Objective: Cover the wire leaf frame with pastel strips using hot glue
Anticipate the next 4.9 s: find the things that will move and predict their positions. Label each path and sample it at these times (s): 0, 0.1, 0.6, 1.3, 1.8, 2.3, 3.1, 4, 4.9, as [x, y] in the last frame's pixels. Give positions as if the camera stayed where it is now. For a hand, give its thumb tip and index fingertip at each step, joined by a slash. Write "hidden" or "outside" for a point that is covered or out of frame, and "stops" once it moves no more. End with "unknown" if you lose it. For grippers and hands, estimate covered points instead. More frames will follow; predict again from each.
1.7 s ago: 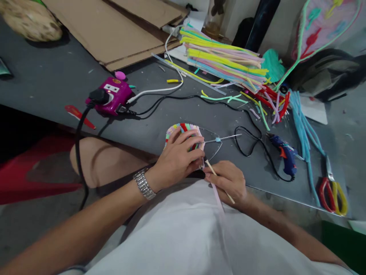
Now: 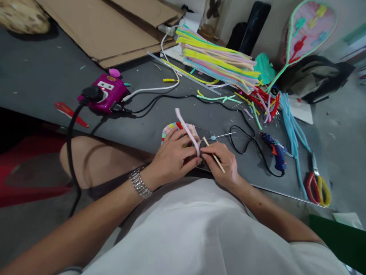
pale pink pipe cleaner: [188, 131] [202, 131] [194, 128] [206, 129] stops
thin wooden stick: [214, 155] [221, 158] [221, 166] [219, 168] [225, 170] [218, 168] [220, 164] [222, 156] [219, 159]
left hand: [200, 159]/[199, 158] [201, 157]/[197, 157] [201, 154]/[197, 156] [203, 153]/[199, 154] stops
right hand: [206, 156]/[201, 155] [214, 159]/[206, 151] [215, 164]/[212, 167] [211, 166]/[209, 170] [217, 168]/[215, 170] [211, 167]/[208, 170] [212, 164]/[210, 167] [217, 159]/[215, 160] [213, 160]/[213, 161]

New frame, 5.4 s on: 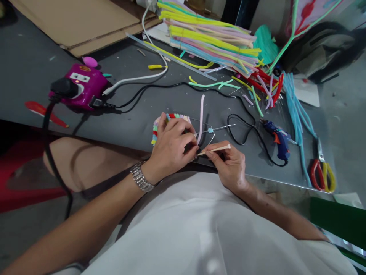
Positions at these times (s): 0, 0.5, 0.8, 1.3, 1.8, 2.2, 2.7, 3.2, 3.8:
pale pink pipe cleaner: [201, 120] [214, 126] [206, 122] [208, 122] [206, 121] stops
thin wooden stick: [214, 150] [214, 149] [213, 150] [215, 152] [210, 163] [208, 162] [203, 152] [220, 143] [208, 157]
right hand: [207, 151]/[208, 153] [206, 152]/[206, 154] [206, 153]/[206, 153] [210, 154]/[209, 154] [207, 161]/[204, 166] [205, 161]/[201, 165] [200, 152]/[199, 161] [210, 145]/[210, 147] [203, 157]/[201, 163]

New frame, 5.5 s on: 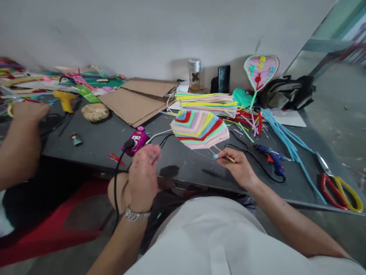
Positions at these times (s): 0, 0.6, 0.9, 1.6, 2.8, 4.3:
wire leaf frame with pastel stripes: [200, 130] [193, 133] [179, 139] [187, 147] [185, 157] [180, 159]
pale pink pipe cleaner: hidden [201, 154] [189, 162] [202, 157] hidden hidden
thin wooden stick: [229, 157] [218, 164] [209, 166] [225, 154] [208, 152] [199, 148]
left hand: [144, 151]/[151, 149] [192, 155]/[186, 150] [193, 157]/[191, 156] [201, 165]/[198, 166] [193, 155]/[199, 146] [185, 151]/[186, 155]
right hand: [216, 160]/[219, 160] [204, 168]/[208, 166] [199, 173]/[203, 170] [212, 152]/[214, 155] [198, 157]/[198, 159] [192, 156]/[193, 160]

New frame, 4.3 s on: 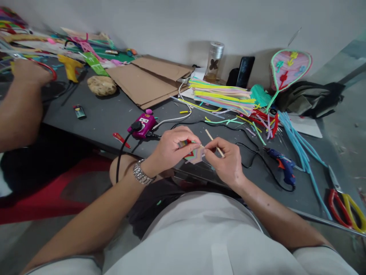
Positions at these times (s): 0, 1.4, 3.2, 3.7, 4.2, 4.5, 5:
wire leaf frame with pastel stripes: [192, 151] [188, 154] hidden [185, 147] [181, 147] stops
pale pink pipe cleaner: hidden [205, 163] hidden [189, 150] [164, 152] [164, 151] [165, 148]
red and yellow handled scissors: [340, 196] [340, 196] [340, 196] [289, 188] [248, 182] [214, 177] [215, 178]
right hand: [206, 150]/[206, 155] [221, 152]/[214, 144] [273, 159]/[266, 152] unknown

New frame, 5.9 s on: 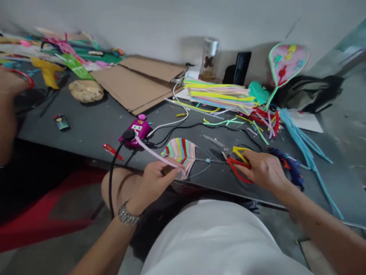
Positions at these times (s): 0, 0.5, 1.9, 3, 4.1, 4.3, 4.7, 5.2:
wire leaf frame with pastel stripes: [180, 155] [183, 152] [179, 158] [221, 103] [192, 126] [194, 130] [197, 134] [199, 134]
pale pink pipe cleaner: [157, 157] [179, 152] [215, 165] [242, 164] [247, 167] [220, 149] [197, 154] [195, 155]
red and yellow handled scissors: [230, 157] [219, 124] stops
left hand: [181, 168]/[184, 171] [192, 168]/[193, 174] [207, 191]/[208, 201] [171, 162]/[173, 161] [188, 145]/[191, 144] [189, 148]/[192, 146] [194, 153]/[198, 149] [195, 154]/[198, 151]
right hand: [236, 165]/[243, 163] [221, 128]/[226, 123] [217, 155]/[223, 155] [224, 163]/[229, 161] [244, 160]/[230, 153] [231, 155]/[220, 148] [209, 155]/[204, 155] [205, 157]/[201, 159]

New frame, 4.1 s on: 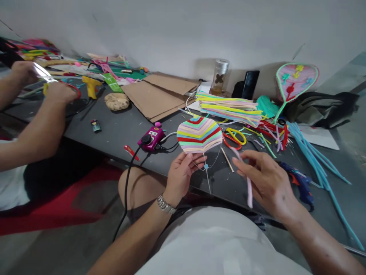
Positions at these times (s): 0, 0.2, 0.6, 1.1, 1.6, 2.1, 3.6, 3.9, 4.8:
wire leaf frame with pastel stripes: [200, 135] [201, 139] [204, 142] [206, 143] [207, 143] [209, 142] [203, 143] stops
pale pink pipe cleaner: [248, 176] [223, 158] [203, 161] [200, 161] [201, 159] [203, 157] [200, 160] [199, 159] [203, 158]
left hand: [195, 152]/[197, 151] [196, 154]/[199, 153] [200, 160]/[204, 156] [201, 161]/[204, 158] [201, 159]/[204, 159] [202, 155]/[203, 155] [207, 160]/[200, 160] [206, 160]/[198, 159] [204, 157]/[198, 157]
right hand: [245, 170]/[232, 161] [234, 164]/[223, 156] [213, 162]/[209, 162] [209, 165]/[206, 166] [211, 164]/[206, 165] [215, 162]/[211, 165] [223, 159]/[225, 162] [221, 159]/[224, 162] [221, 161]/[223, 158]

